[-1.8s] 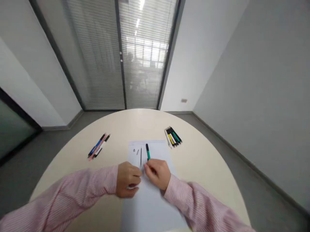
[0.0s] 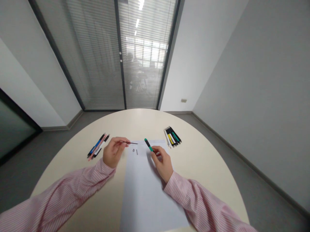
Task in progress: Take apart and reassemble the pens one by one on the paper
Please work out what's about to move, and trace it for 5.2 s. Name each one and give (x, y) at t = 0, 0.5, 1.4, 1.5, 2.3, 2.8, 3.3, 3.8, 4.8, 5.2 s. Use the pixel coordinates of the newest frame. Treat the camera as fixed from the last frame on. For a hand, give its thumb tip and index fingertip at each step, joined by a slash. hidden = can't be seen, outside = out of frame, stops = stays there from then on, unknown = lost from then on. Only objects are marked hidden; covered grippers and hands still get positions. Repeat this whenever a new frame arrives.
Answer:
green pen with black grip: (152, 150) (149, 152) (146, 152) (146, 152) (148, 149) (148, 152) stops
thin ink refill: (128, 142) (126, 140) (133, 148) (133, 148) hidden hidden hidden hidden hidden hidden
small pen spring: (137, 152) (137, 152) (137, 152) (137, 152) (134, 147) (132, 144) (132, 145) (132, 145) stops
left hand: (125, 143)/(125, 141) (121, 140)/(119, 137) (132, 148)/(131, 148) (132, 148)/(132, 146) (136, 156)/(139, 156) (127, 142)/(127, 140) (127, 142)/(126, 141) (127, 143)/(127, 141) (127, 143)/(127, 142) (133, 149)/(132, 147)

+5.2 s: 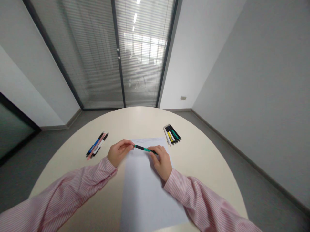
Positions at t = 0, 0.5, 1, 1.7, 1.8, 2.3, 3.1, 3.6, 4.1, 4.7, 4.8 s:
green pen with black grip: (147, 150) (149, 149) (149, 147) (147, 149) (147, 149) (149, 153) (148, 153) (148, 152) (147, 152) (159, 135) (158, 137)
left hand: (134, 147)/(133, 145) (134, 149)/(135, 148) (133, 144)/(132, 143) (136, 150)/(135, 147) (136, 149)/(134, 147) (137, 153)/(137, 151) (136, 152)/(136, 150) (136, 151)/(136, 150) (135, 149)/(135, 147) (137, 164)/(135, 165) (137, 165)/(135, 166)
right hand: (151, 152)/(147, 150) (153, 151)/(150, 149) (155, 151)/(151, 148) (154, 152)/(149, 149) (154, 152)/(149, 148) (152, 153)/(149, 152) (148, 156)/(148, 152) (150, 153)/(149, 156) (149, 154)/(148, 154) (169, 121)/(164, 133) (168, 122)/(166, 134)

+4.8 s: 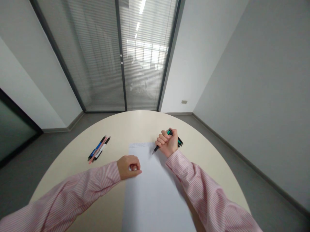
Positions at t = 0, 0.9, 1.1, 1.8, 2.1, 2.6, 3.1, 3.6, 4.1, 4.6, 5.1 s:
green pen with black grip: (162, 141) (157, 136) (159, 136) (159, 137) (159, 137) (159, 137) (162, 137) (167, 146) (158, 155) (187, 131) (178, 136)
right hand: (172, 125)/(170, 138) (159, 128)/(149, 135) (149, 136)/(151, 139) (148, 141)/(152, 145) (149, 141)/(152, 144) (150, 141)/(153, 144) (151, 137)/(154, 141) (166, 135)/(160, 138) (163, 138)/(158, 150) (190, 132)/(189, 132) (181, 138)/(181, 139)

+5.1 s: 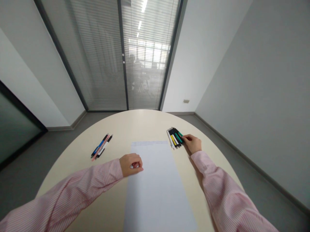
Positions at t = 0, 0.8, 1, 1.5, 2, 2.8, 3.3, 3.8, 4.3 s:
white pen with black grip: (105, 146) (105, 146) (105, 146) (116, 146) (130, 145) (153, 150) stops
silver cone pen tip: hidden hidden hidden hidden (126, 130) (139, 151) stops
left hand: (143, 168)/(140, 169) (143, 168)/(140, 169) (144, 166)/(141, 166) (116, 138)/(114, 138) (128, 133)/(127, 129) (140, 152)/(139, 152) (139, 152)/(139, 148) (139, 152)/(139, 154) (140, 154)/(140, 148)
right hand: (184, 137)/(183, 138) (148, 174)/(153, 178) (149, 172)/(154, 177) (153, 176)/(158, 180) (155, 173)/(161, 178) (160, 147)/(160, 152) stops

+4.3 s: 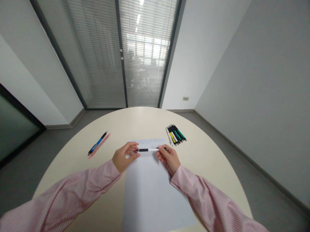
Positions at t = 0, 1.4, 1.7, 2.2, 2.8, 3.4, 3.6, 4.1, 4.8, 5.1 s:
white pen with black grip: (152, 150) (163, 156) (164, 156) (166, 155) (166, 154) (167, 152) (167, 153) (166, 153) (169, 150) (168, 150)
thin ink refill: hidden hidden hidden hidden hidden (147, 152) (147, 152) (147, 154) (140, 151) (143, 155)
silver cone pen tip: (138, 150) (143, 157) (144, 157) (134, 151) stops
left hand: (139, 153)/(138, 148) (141, 159)/(144, 157) (141, 158)/(144, 157) (134, 151)/(136, 152) (138, 154)/(141, 149) (136, 153)/(136, 154) (136, 154)/(133, 159) (140, 158)/(140, 151) (135, 161)/(139, 159) (140, 168)/(145, 167)
right hand: (159, 146)/(159, 150) (155, 155)/(153, 155) (156, 155)/(156, 155) (158, 153)/(158, 153) (158, 153)/(157, 152) (160, 151)/(160, 151) (160, 151)/(160, 151) (158, 153)/(157, 153) (163, 144)/(161, 146) (163, 144)/(161, 146)

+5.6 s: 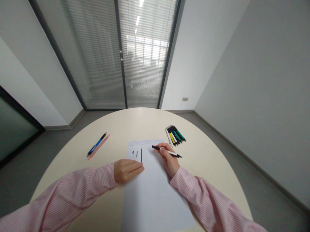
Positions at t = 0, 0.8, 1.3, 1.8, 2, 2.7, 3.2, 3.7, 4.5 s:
white pen with black grip: (166, 151) (150, 160) (150, 158) (150, 158) (149, 154) (155, 149) (155, 151) (153, 154) (153, 152)
thin ink refill: (141, 157) (142, 158) (142, 158) (142, 158) (142, 158) (141, 156) (135, 155) (127, 141) (139, 144)
left hand: (138, 171)/(144, 170) (141, 180)/(143, 181) (141, 188)/(133, 188) (138, 188)/(137, 187) (138, 188)/(135, 187) (141, 167)/(144, 165) (132, 156)/(135, 155) (122, 139)/(119, 137) (137, 152)/(138, 145)
right hand: (160, 149)/(159, 147) (153, 159)/(142, 153) (141, 194)/(150, 196) (147, 173)/(150, 178) (147, 162)/(147, 162) (155, 154)/(155, 147) (156, 154)/(154, 151) (156, 157)/(153, 156) (156, 156)/(153, 154)

